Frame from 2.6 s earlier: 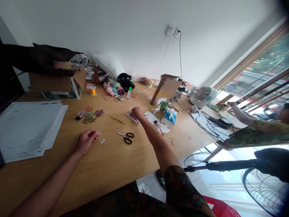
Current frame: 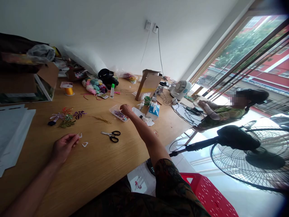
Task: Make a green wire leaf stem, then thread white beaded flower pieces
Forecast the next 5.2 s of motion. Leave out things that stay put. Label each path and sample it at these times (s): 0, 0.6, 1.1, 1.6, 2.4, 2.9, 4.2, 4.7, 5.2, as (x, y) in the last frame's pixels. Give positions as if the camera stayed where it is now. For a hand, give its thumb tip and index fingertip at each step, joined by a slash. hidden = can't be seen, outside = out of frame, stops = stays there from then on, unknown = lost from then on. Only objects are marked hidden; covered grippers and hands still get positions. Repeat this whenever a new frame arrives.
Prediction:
white beaded petal on wire: (80, 136) (81, 135) (80, 135) (79, 137) (84, 140) (86, 144) (83, 148) hidden hidden
small bobbin of pale thread: hidden hidden hidden (105, 108) (88, 128) (84, 132) (84, 134) (98, 121) (80, 144)
left hand: (81, 137)/(78, 136) (80, 138)/(78, 136) (81, 136)/(79, 137) (79, 136)/(77, 137) (83, 142)/(84, 141) (84, 144)/(85, 144) (81, 149)/(84, 146) (77, 147)/(77, 149) (78, 150)/(79, 153)
right hand: (122, 111)/(120, 110) (124, 114)/(121, 113) (123, 115)/(122, 115) (103, 108)/(103, 109) (83, 131)/(86, 130) (82, 135)/(84, 133) (83, 138)/(84, 137) (96, 125)/(96, 125) (80, 151)/(78, 149)

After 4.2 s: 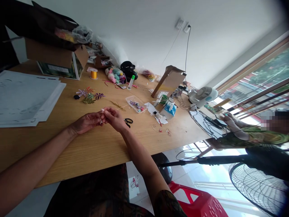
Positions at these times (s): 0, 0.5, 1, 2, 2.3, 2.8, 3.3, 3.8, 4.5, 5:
white beaded petal on wire: (101, 121) hidden hidden (78, 101) (78, 101) (77, 101) (84, 106) (88, 117) stops
small bobbin of pale thread: (103, 111) (116, 103) (99, 118) (156, 104) (157, 104) (126, 117) (129, 122) stops
black-handled scissors: (128, 122) (128, 122) (128, 122) (128, 122) (128, 122) (140, 120) stops
left hand: (100, 120)/(102, 119) (96, 117)/(95, 120) (97, 120)/(97, 124) (73, 100)/(71, 100) (57, 94)/(56, 96) (70, 95)/(67, 95) (84, 107)/(84, 106) (88, 117)/(86, 118) stops
right hand: (104, 110)/(103, 111) (116, 103)/(116, 104) (101, 118)/(98, 118) (157, 104)/(156, 104) (156, 102)/(155, 102) (127, 120)/(126, 120) (136, 118)/(132, 116) (135, 102)/(133, 102) (138, 101)/(136, 98) (119, 105)/(121, 105)

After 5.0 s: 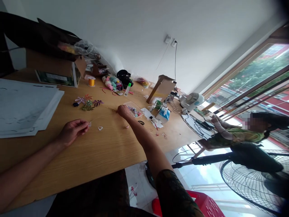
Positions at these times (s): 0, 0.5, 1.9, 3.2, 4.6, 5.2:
right hand: (118, 111)/(119, 111) (97, 116)/(93, 111) (99, 122)/(96, 124) (91, 123)/(91, 121) (95, 124)/(94, 126) (96, 123)/(95, 126)

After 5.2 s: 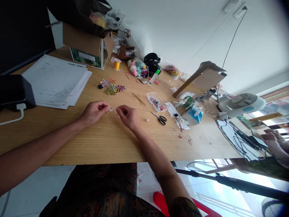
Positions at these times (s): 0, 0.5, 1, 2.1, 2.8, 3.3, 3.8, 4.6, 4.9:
white beaded petal on wire: (111, 108) (112, 113) (112, 110) (111, 110) (113, 111) (112, 115) (112, 112) (113, 116) (111, 111)
left hand: (112, 109)/(110, 110) (113, 114)/(112, 115) (112, 110)/(111, 111) (111, 109)/(109, 111) (113, 110)/(111, 112) (112, 113)/(110, 115) (112, 111)/(111, 113) (114, 114)/(113, 116) (112, 110)/(111, 112)
right hand: (117, 109)/(116, 112) (115, 110)/(113, 112) (116, 109)/(116, 111) (114, 111)/(113, 113) (115, 111)/(114, 112) (115, 111)/(114, 112) (112, 113)/(112, 115) (114, 112)/(113, 114) (111, 113)/(111, 116)

